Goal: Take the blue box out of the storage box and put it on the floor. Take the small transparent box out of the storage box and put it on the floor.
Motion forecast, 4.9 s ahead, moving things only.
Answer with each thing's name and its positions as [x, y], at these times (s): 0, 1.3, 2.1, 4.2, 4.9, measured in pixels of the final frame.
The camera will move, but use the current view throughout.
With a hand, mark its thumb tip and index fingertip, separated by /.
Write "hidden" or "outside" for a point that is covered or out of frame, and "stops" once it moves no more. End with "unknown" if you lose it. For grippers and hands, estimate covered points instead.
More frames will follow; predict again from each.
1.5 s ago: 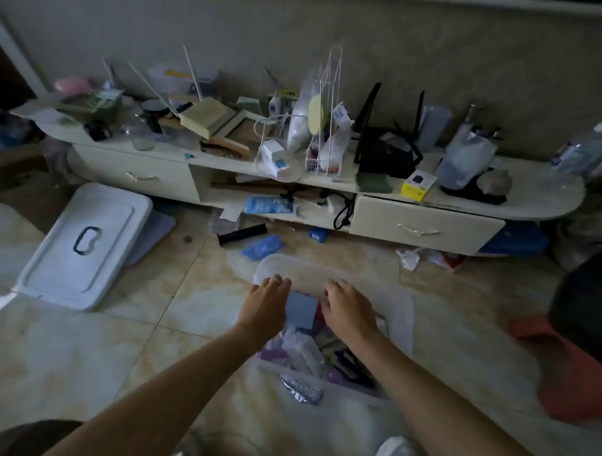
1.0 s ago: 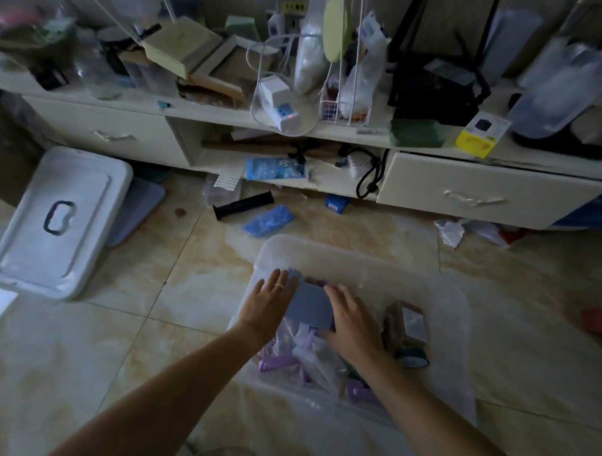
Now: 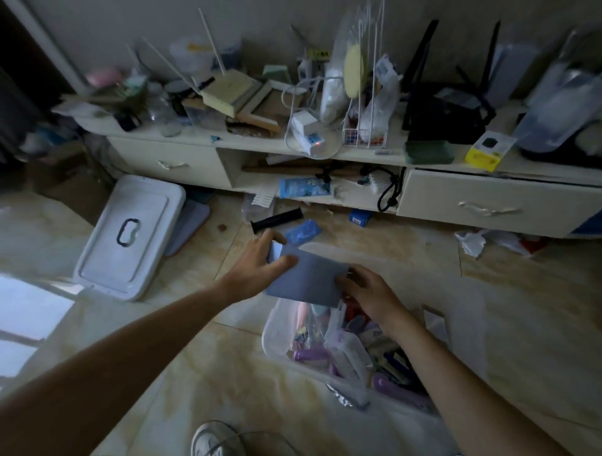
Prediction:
blue box: [307, 276] [278, 270] stops
small transparent box of cotton swabs: [352, 355] [352, 355] [352, 355] [375, 286] [387, 278]
large clear storage box: [376, 338] [376, 338] [376, 338] [381, 308] [392, 281]
left hand: [294, 255]/[286, 247] [290, 260]/[267, 247] [333, 335]/[345, 320] [403, 375]/[408, 365] [408, 339]/[413, 327]
right hand: [338, 276]/[335, 269] [326, 292]/[326, 283] [377, 328]/[376, 329] [377, 307]/[387, 273] [388, 298]/[395, 262]

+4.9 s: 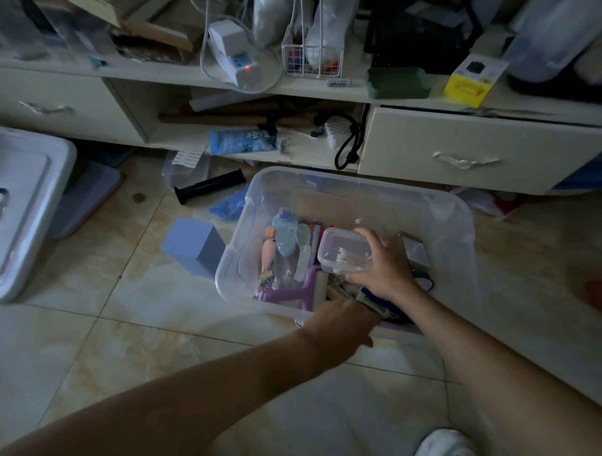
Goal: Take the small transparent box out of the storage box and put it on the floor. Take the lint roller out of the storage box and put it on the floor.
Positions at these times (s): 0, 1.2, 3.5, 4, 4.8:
small transparent box of cotton swabs: [344, 252] [153, 253] [245, 357] stops
purple lint roller with white roll: hidden hidden [318, 220] [304, 219] [285, 218]
purple lint roller with brownish roll: [305, 291] [305, 291] [349, 249] [326, 235] [316, 231]
left hand: [370, 334]/[376, 315] [169, 284]/[118, 263] [310, 270]/[300, 264] [303, 263]/[297, 254] [296, 261]/[291, 252]
right hand: [346, 278]/[354, 230] [289, 265]/[290, 258] [383, 232]/[374, 248] [370, 220]/[346, 245] [336, 278]/[333, 260]

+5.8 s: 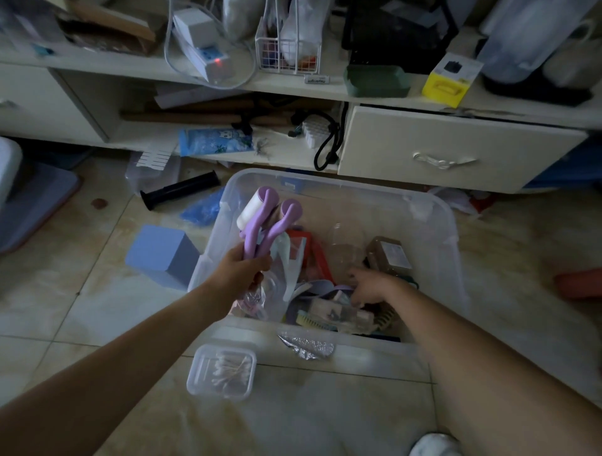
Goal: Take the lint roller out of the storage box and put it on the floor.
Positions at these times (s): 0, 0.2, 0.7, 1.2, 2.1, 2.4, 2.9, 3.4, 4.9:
purple lint roller with white roll: [256, 218] [265, 219] [275, 218] [316, 221] [327, 217] [385, 185] [368, 228] [505, 250] [462, 332]
purple lint roller with brownish roll: [281, 222] [291, 222] [301, 226] [339, 239] [362, 228] [436, 198] [412, 235] [555, 272] [470, 374]
pink lint roller: [325, 308] [317, 307] [353, 258] [350, 260] [368, 210] [434, 173] [401, 201] [547, 246] [503, 328]
left hand: [269, 262]/[269, 253] [276, 264]/[277, 255] [282, 264]/[281, 255] [322, 286]/[313, 262] [347, 290]/[330, 252] [400, 281]/[397, 236] [379, 290]/[374, 261] [475, 297]/[472, 276] [417, 298]/[416, 290]
right hand: [349, 301]/[347, 277] [330, 316]/[341, 298] [356, 225]/[365, 238] [356, 244]/[364, 251] [308, 245]/[315, 244] [366, 219]/[382, 210] [403, 245]/[432, 218] [512, 288]/[564, 279] [482, 362]/[500, 367]

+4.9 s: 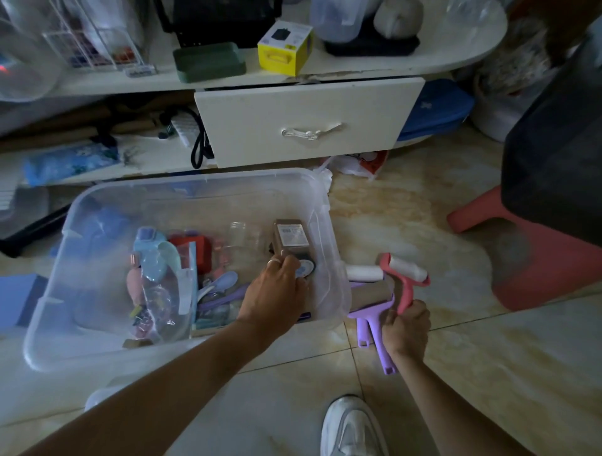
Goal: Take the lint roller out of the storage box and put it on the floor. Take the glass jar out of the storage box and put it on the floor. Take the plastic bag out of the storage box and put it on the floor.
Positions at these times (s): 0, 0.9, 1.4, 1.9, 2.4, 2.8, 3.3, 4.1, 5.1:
pink lint roller: [404, 276] [367, 274] stops
glass jar with dark lid: [293, 245] [283, 237] [274, 234] [208, 261] [204, 260] [201, 266] [65, 224] outside [3, 366]
left hand: [298, 275]/[299, 267] [217, 278]/[205, 265] [214, 280]/[203, 262] [218, 278]/[212, 257] [214, 279]/[208, 261] [204, 275]/[203, 264] [67, 238]/[59, 188] outside [104, 274]/[103, 272]
right hand: [393, 314]/[408, 313] [275, 265]/[288, 235] [258, 251]/[279, 216] [196, 232]/[225, 223] [204, 247]/[219, 240] [201, 250]/[211, 244] [58, 226]/[74, 181] outside [242, 242]/[239, 234]

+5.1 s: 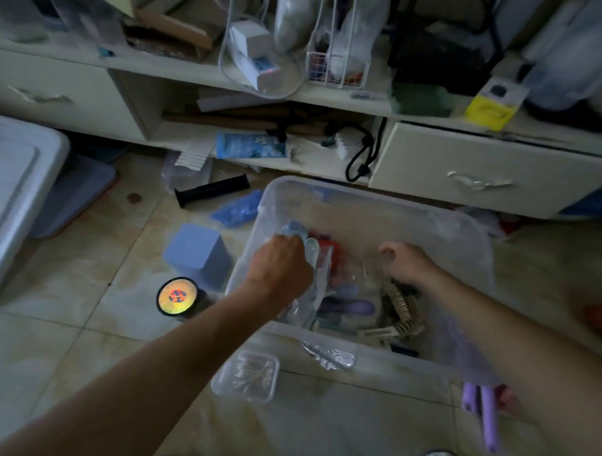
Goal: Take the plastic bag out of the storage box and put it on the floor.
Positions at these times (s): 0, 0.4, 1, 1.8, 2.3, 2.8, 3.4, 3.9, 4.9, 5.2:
clear plastic zip bag: [310, 287] [314, 283] [319, 279] [316, 269] [315, 257] [332, 265] [329, 297] [331, 295] [330, 287] [328, 289]
clear round cup: [367, 273] [368, 279] [374, 289] [371, 292] [377, 282] [383, 271] stops
right hand: [385, 264]/[379, 255] [358, 291]/[378, 271] [374, 307]/[385, 283] [384, 315]/[375, 307] [341, 272]/[336, 272] [329, 291]/[336, 288] [333, 281]/[339, 282] [383, 297]/[387, 302] [363, 254]/[362, 246] [353, 276]/[353, 260]

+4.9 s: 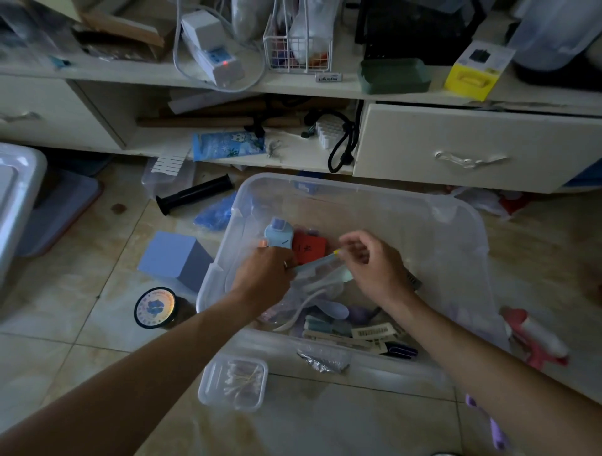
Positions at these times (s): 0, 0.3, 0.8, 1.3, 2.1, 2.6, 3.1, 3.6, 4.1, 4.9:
clear plastic zip bag: [309, 287] [305, 289] [318, 296] [322, 298] [305, 295] [291, 284] [302, 284] [299, 283] [305, 286] [317, 310]
pale green plastic spoon: [339, 277] [339, 277] [339, 277] [339, 277] [339, 277] [339, 277] [362, 291] [375, 299] [334, 292] [337, 292]
lavender plastic spoon: [333, 309] [333, 309] [333, 309] [333, 309] [333, 309] [333, 309] [343, 303] [352, 297] [323, 279] hidden
left hand: [293, 267]/[294, 264] [325, 280]/[322, 265] [308, 275]/[305, 271] [309, 285]/[305, 291] [283, 270]/[285, 266] [269, 270]/[280, 259] [285, 291]/[288, 262] [275, 284]/[277, 258] [299, 288]/[299, 257] [324, 309]/[329, 277]
right hand: [342, 250]/[341, 240] [332, 274]/[332, 256] [347, 268]/[345, 264] [369, 267]/[359, 264] [334, 313]/[325, 310] [328, 230]/[316, 239] [309, 317]/[311, 299] [347, 290]/[350, 292] [313, 269]/[307, 275] [317, 285]/[314, 288]

